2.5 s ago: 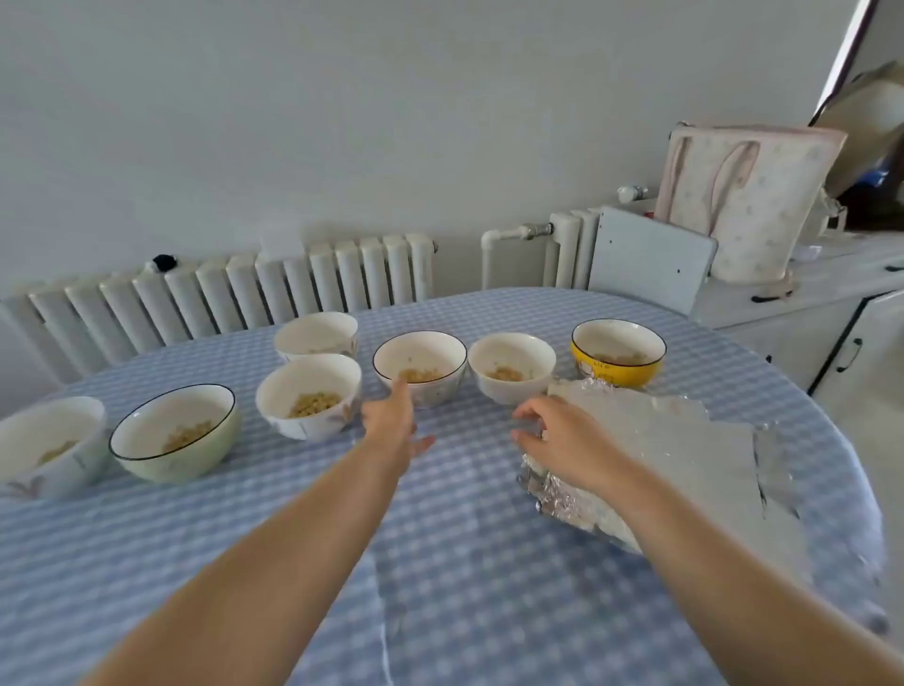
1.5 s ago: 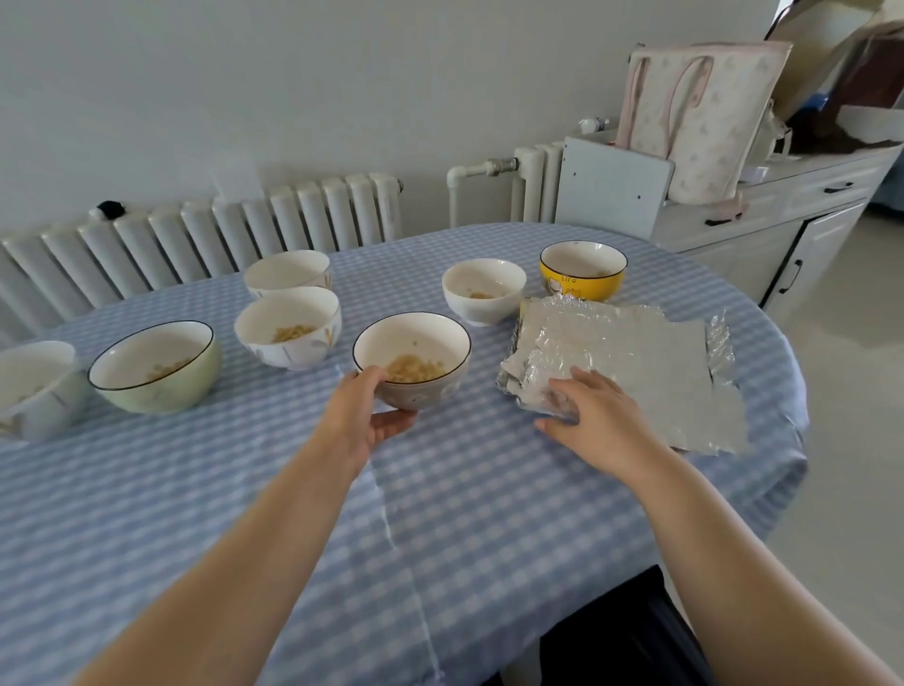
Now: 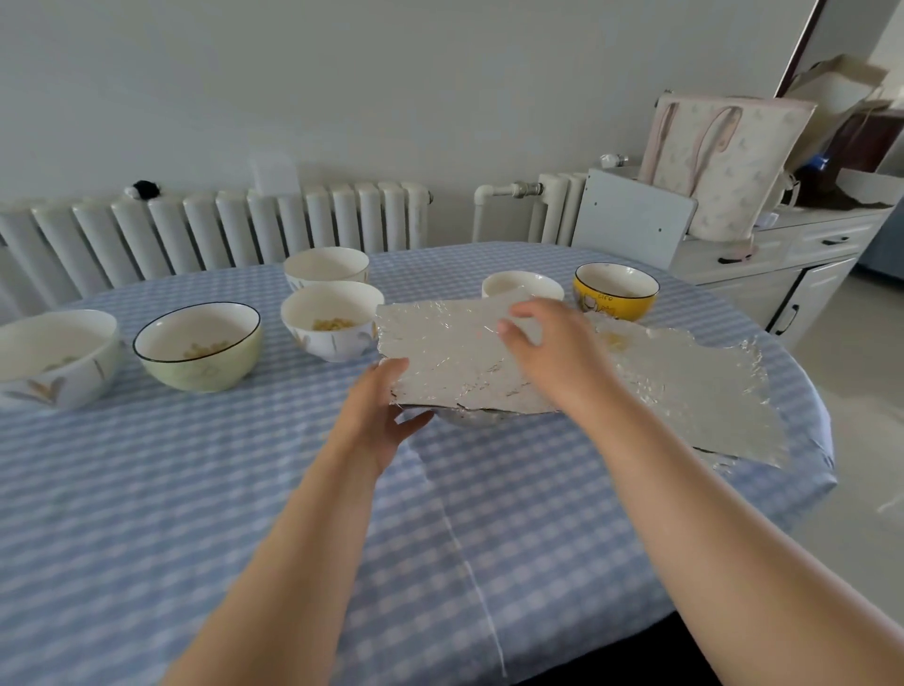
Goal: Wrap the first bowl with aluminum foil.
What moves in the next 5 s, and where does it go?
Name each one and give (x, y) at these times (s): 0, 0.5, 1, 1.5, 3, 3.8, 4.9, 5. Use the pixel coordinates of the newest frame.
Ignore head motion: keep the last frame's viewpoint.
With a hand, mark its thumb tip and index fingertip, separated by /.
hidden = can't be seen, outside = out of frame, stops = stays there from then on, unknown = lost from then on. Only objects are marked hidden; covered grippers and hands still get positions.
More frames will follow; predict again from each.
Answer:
white bowl with dark rim: (466, 414) (471, 417) hidden hidden hidden hidden (486, 424) (474, 416)
aluminum foil sheet: (466, 356) (466, 353) (484, 396) (486, 403) (490, 430) (495, 437) (485, 408) (474, 401)
left hand: (410, 364)/(415, 357) (405, 384)/(418, 369) (402, 381)/(425, 394) (379, 322)/(382, 301) (477, 400)/(475, 349) (478, 413)/(474, 362) (486, 473)/(462, 365) (475, 464)/(448, 359)
right hand: (496, 317)/(507, 308) (533, 369)/(525, 363) (551, 413)/(563, 370) (568, 346)/(572, 313) (472, 387)/(460, 339) (501, 350)/(481, 348) (497, 479)/(518, 357) (482, 470)/(502, 351)

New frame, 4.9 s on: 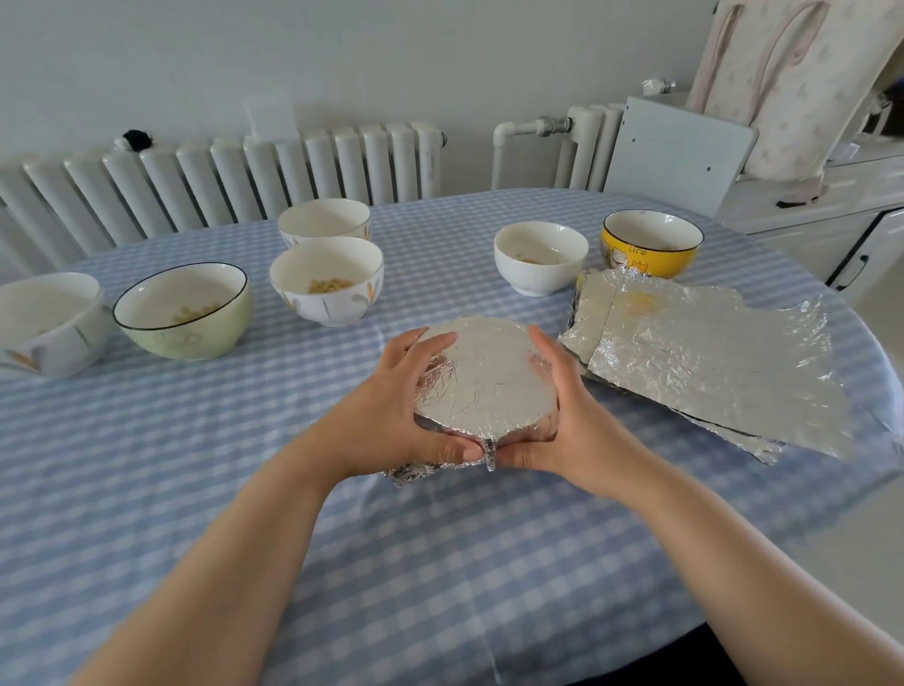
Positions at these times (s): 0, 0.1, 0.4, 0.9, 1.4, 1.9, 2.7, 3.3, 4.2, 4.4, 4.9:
white bowl with dark rim: (484, 403) (472, 393) (454, 381) (468, 385) (469, 379) stops
aluminum foil sheet: (484, 385) (472, 376) (454, 364) (472, 370) stops
left hand: (480, 462)/(461, 334) (468, 450)/(445, 327) (448, 412)/(410, 309) (457, 369)/(461, 325) (468, 371)/(446, 316) (469, 370)/(443, 313) (474, 375)/(449, 319) (474, 378)/(449, 320) (488, 392)/(444, 315) stops
right hand: (494, 467)/(526, 325) (480, 454)/(508, 318) (474, 433)/(519, 311) (510, 395)/(518, 316) (507, 334)/(498, 330) (515, 330)/(502, 348) (509, 348)/(503, 342) (532, 358)/(520, 346) (525, 346)/(518, 371) (521, 355)/(516, 362) (539, 387)/(531, 354)

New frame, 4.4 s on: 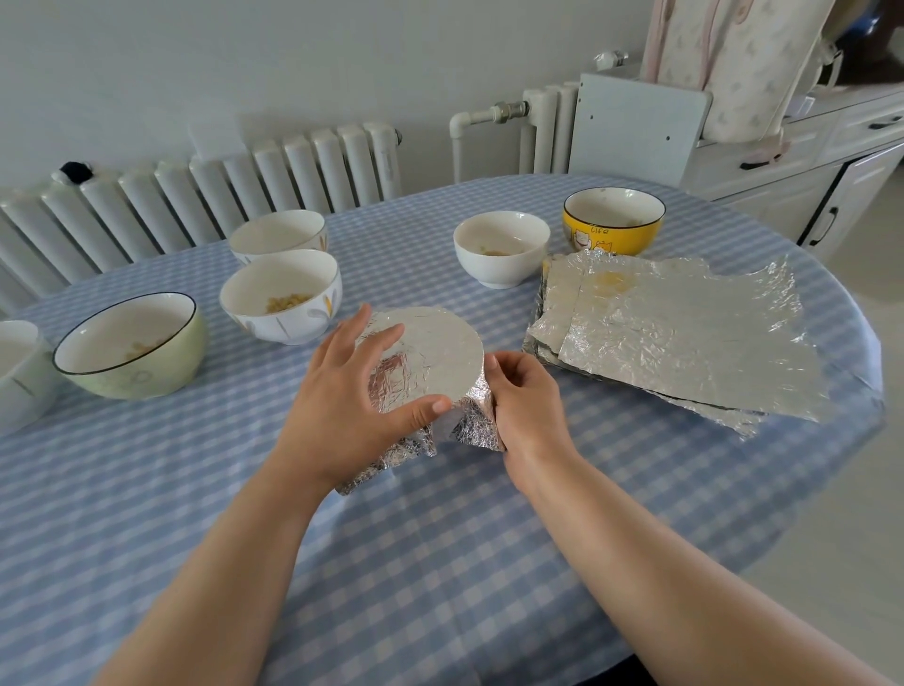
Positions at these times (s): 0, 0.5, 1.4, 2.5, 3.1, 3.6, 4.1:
left hand: (448, 400)/(402, 322) (448, 399)/(398, 321) (412, 374)/(363, 310) (422, 386)/(373, 312) stops
right hand: (485, 353)/(480, 361) (508, 384)/(496, 351) (477, 336)/(466, 355) (476, 349)/(472, 350) (479, 354)/(475, 400) (478, 352)/(456, 376) (454, 365)/(448, 392)

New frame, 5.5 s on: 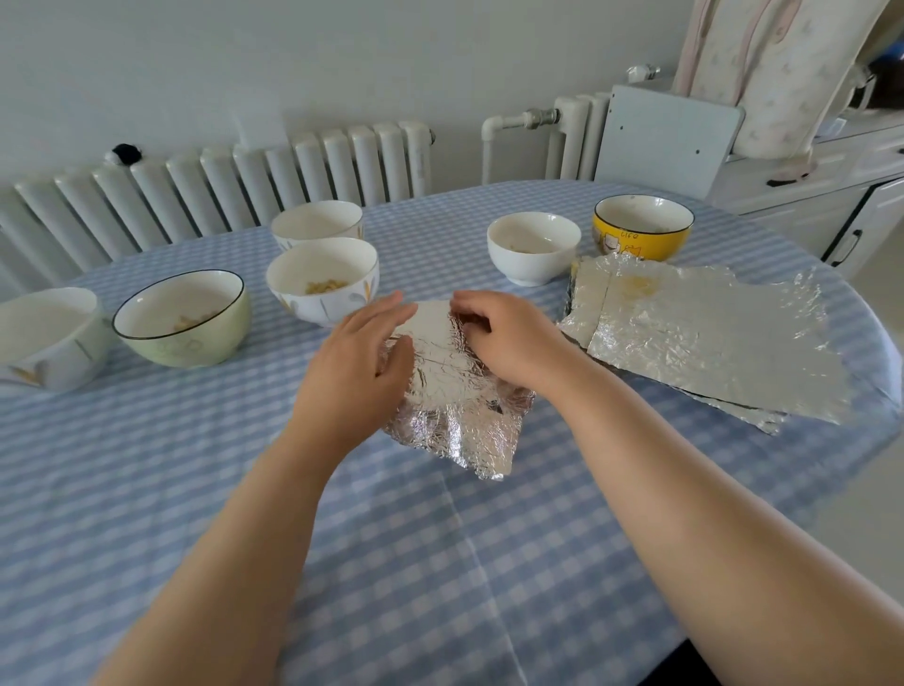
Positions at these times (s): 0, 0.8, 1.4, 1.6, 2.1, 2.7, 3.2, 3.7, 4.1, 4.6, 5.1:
white bowl with dark rim: (438, 375) (458, 372) stops
aluminum foil sheet: (445, 382) (465, 379) (470, 378) (470, 377) (471, 379) (469, 380) (468, 380) (471, 373) stops
left hand: (407, 337)/(413, 304) (457, 341)/(445, 296) (461, 341)/(449, 296) (463, 342)/(450, 295) (463, 341)/(450, 296) (464, 341)/(451, 297) (467, 343)/(449, 298) (476, 327)/(434, 304) (473, 329)/(435, 304) stops
right hand: (467, 320)/(445, 293) (495, 314)/(485, 332) (518, 320)/(493, 349) (510, 335)/(504, 372) (507, 343)/(503, 356) (533, 377)/(493, 357) (496, 360)/(484, 366) (509, 336)/(517, 301) (509, 341)/(499, 311) (512, 349)/(486, 337) (502, 348)/(492, 328)

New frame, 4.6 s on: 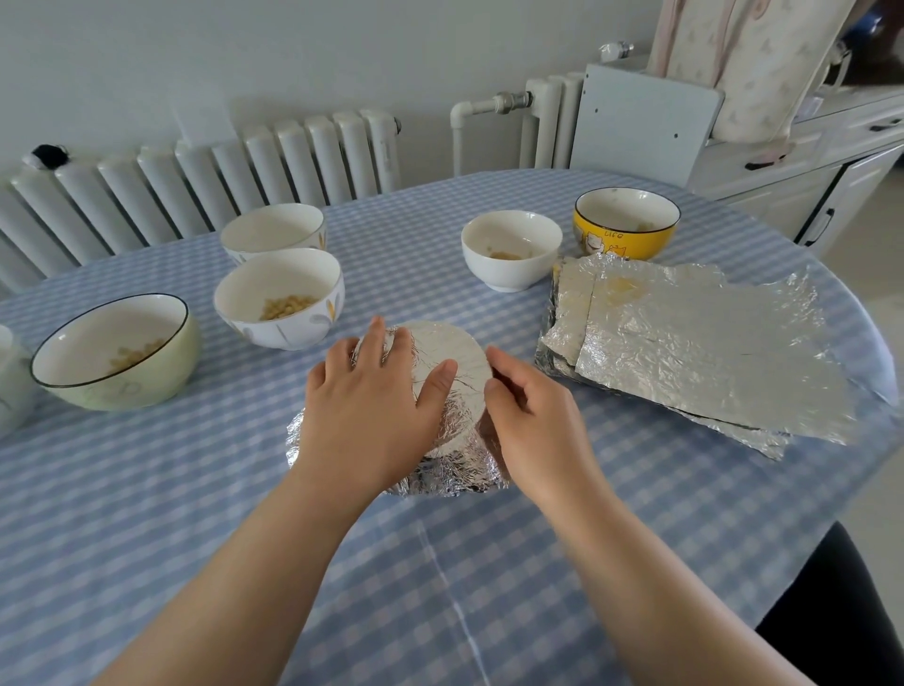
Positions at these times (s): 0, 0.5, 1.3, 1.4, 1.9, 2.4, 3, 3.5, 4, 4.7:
left hand: (446, 363)/(406, 325) (440, 359)/(405, 321) (445, 355)/(408, 325) (448, 362)/(407, 325) (442, 355)/(410, 331) (445, 376)/(426, 319) (463, 405)/(438, 331) (461, 402)/(439, 332) (461, 404)/(437, 333) (478, 406)/(431, 332)
right hand: (494, 379)/(464, 372) (482, 377)/(471, 351) (477, 380)/(456, 362) (468, 372)/(471, 325) (478, 348)/(457, 326) (462, 343)/(432, 328) (485, 352)/(474, 373) (477, 354)/(480, 359) (467, 356)/(473, 370) (482, 345)/(477, 381)

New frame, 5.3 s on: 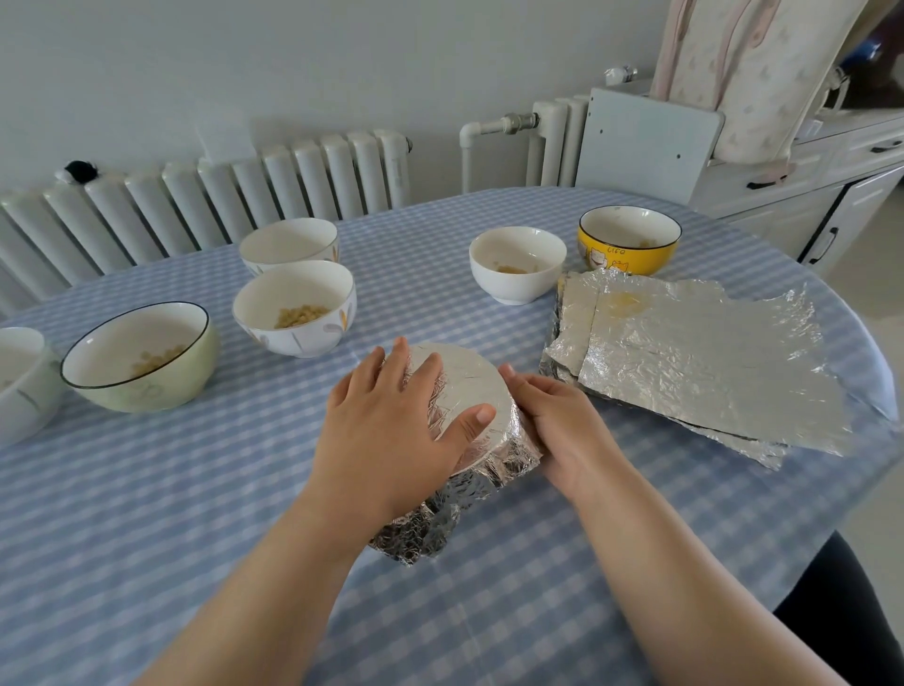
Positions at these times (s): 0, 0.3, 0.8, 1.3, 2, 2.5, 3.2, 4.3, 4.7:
aluminum foil sheet: (460, 403) (462, 402) (460, 403) (455, 402) (459, 403) (455, 419) (465, 422) stops
left hand: (489, 410)/(439, 344) (491, 412)/(438, 345) (486, 409)/(438, 345) (486, 407)/(438, 344) (485, 408)/(437, 345) (476, 459)/(428, 344) (510, 455)/(408, 343) (483, 431)/(449, 346) (479, 430)/(446, 347)
right hand: (493, 368)/(481, 391) (493, 373)/(486, 388) (503, 369)/(496, 389) (493, 375)/(485, 409) (480, 402)/(460, 398) (487, 393)/(467, 404) (487, 364)/(476, 369) (492, 366)/(486, 366) (505, 367)/(501, 399)

